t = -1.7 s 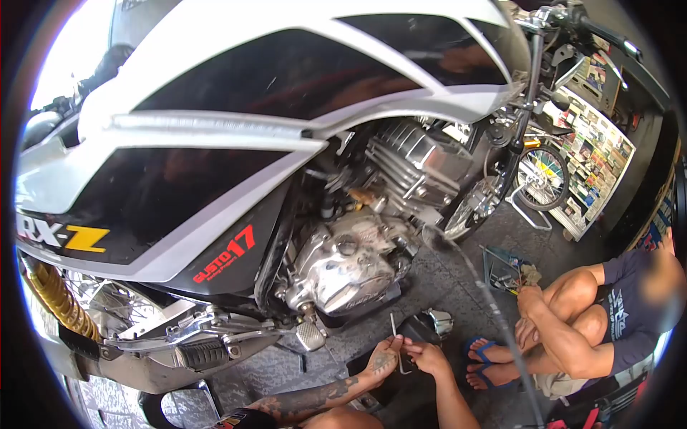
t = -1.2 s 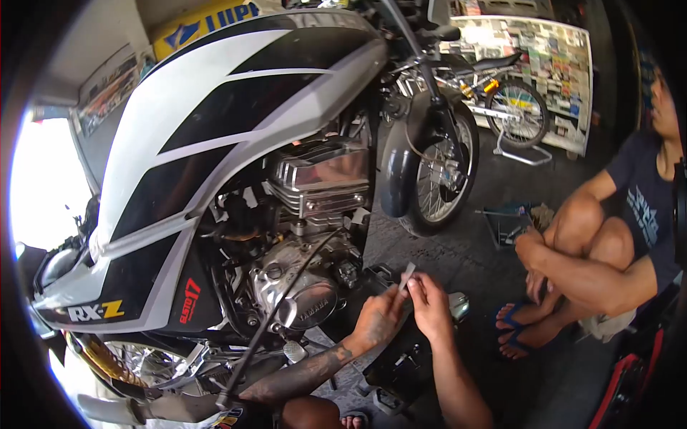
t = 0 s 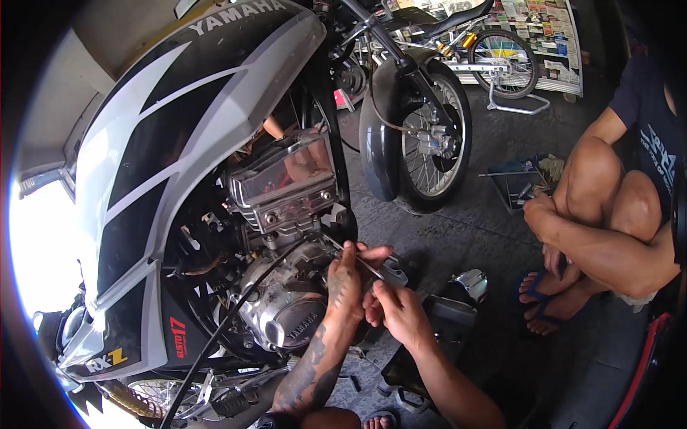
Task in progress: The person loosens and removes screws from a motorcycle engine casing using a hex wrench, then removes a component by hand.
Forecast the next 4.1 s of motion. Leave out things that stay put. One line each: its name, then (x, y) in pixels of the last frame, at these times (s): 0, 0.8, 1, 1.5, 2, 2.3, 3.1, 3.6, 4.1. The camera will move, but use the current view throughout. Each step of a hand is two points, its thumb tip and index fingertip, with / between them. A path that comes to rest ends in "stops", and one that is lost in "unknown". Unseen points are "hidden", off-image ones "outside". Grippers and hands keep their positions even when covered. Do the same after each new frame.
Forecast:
right hand: (377, 283)/(368, 303) (390, 279)/(379, 288) (386, 281)/(372, 290) (402, 269)/(390, 266) (392, 277)/(385, 274) (389, 274)/(382, 273) (378, 286)/(375, 266) (370, 281)/(361, 273) (409, 261)/(400, 248)

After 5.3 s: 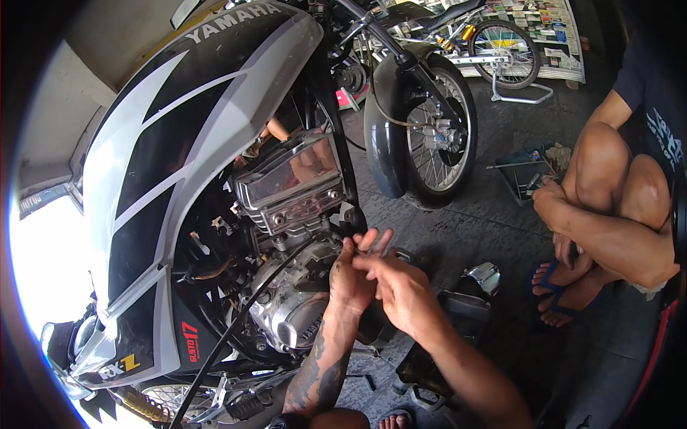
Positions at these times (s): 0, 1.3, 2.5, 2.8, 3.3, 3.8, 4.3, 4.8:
silver L-shaped hex wrench: (365, 257) (375, 257) hidden hidden hidden (392, 256) (367, 256) (370, 253)
left hand: (346, 239)/(362, 240) (357, 242)/(373, 242) (379, 262)/(389, 246) (377, 258)/(390, 247) (352, 253)/(373, 248) (362, 253)/(375, 254) (358, 244)/(378, 241) (358, 240)/(383, 238)
right hand: (377, 275)/(366, 266) (392, 288)/(382, 284) (376, 289)/(372, 285) (379, 280)/(386, 264) (387, 279)/(375, 263) (389, 277)/(379, 278) (391, 272)/(387, 278) (392, 258)/(389, 261)

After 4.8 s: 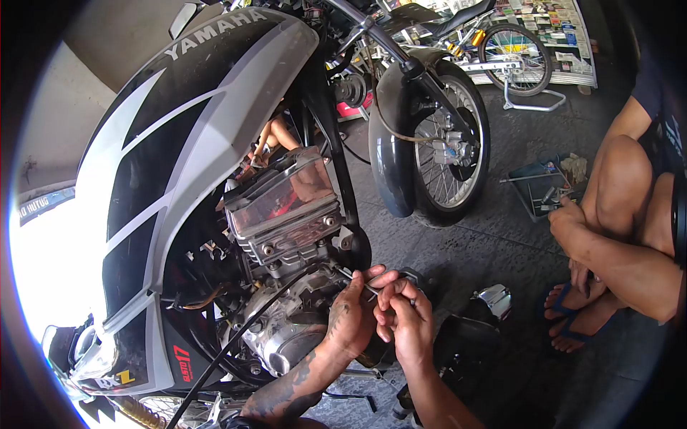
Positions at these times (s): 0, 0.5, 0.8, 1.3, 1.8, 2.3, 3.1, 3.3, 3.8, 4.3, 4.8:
left hand: (355, 271)/(383, 269) (351, 271)/(375, 266) (352, 271)/(369, 271) (361, 274)/(379, 277) (357, 273)/(376, 275) (357, 272)/(376, 275) (365, 277)/(384, 278) (365, 276)/(381, 273) stops
right hand: (392, 294)/(388, 298) (385, 317)/(371, 332) (385, 327)/(381, 303) (416, 303)/(403, 298) (391, 321)/(383, 301) (407, 308)/(395, 300) (406, 304)/(384, 300) (428, 303)/(429, 281) (404, 318)/(414, 285) (428, 297)/(426, 277) (393, 319)/(375, 303)

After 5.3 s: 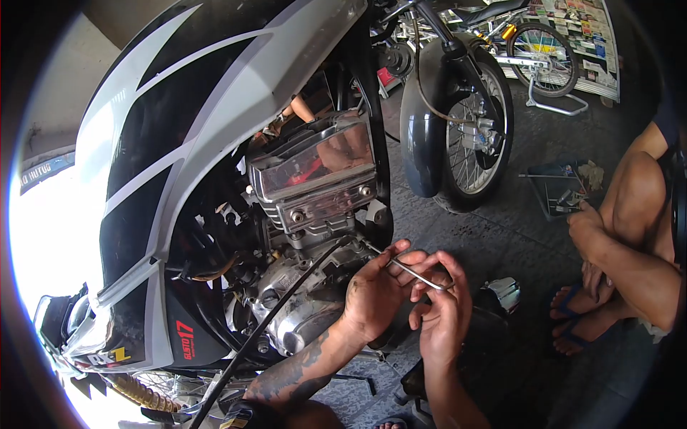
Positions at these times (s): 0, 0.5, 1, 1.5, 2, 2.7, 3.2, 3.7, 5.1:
silver L-shaped hex wrench: (408, 270) (393, 286) (348, 363) (320, 363) (317, 363) (300, 358) (282, 377) (268, 407) (256, 427)
left hand: (385, 251)/(406, 248) (378, 262)/(401, 271) (341, 352)/(351, 382) (307, 345)/(319, 376) (299, 341)/(315, 374) (281, 335)/(298, 367) (263, 354)/(282, 392) (243, 371)/(262, 407) (236, 401)/outside
right hand: (445, 281)/(436, 261) (402, 251)/(398, 237) (363, 240)/(374, 238) (368, 241)/(380, 243) (362, 242)/(371, 242) (366, 242)/(373, 241) (363, 244)/(374, 244) stops

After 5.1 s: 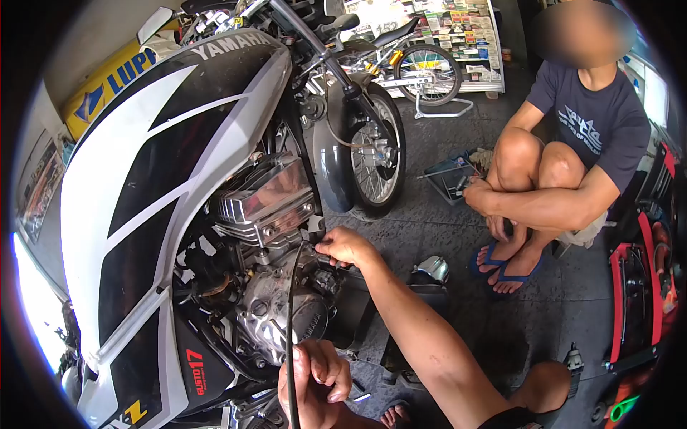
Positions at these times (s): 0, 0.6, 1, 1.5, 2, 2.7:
silver L-shaped hex wrench: (315, 370) (318, 365) (323, 363) (373, 324) (378, 281) (366, 282)
left hand: (294, 350)/(318, 377) (300, 344)/(323, 371) (298, 343)/(321, 369) (363, 304)/(380, 330) (360, 272)/(374, 283) (345, 270)/(359, 274)
right hand: (316, 249)/(322, 252) (317, 252)/(323, 253) (326, 250)/(331, 251) (404, 306)/(400, 305) (405, 289)/(404, 280) (383, 292)/(380, 299)

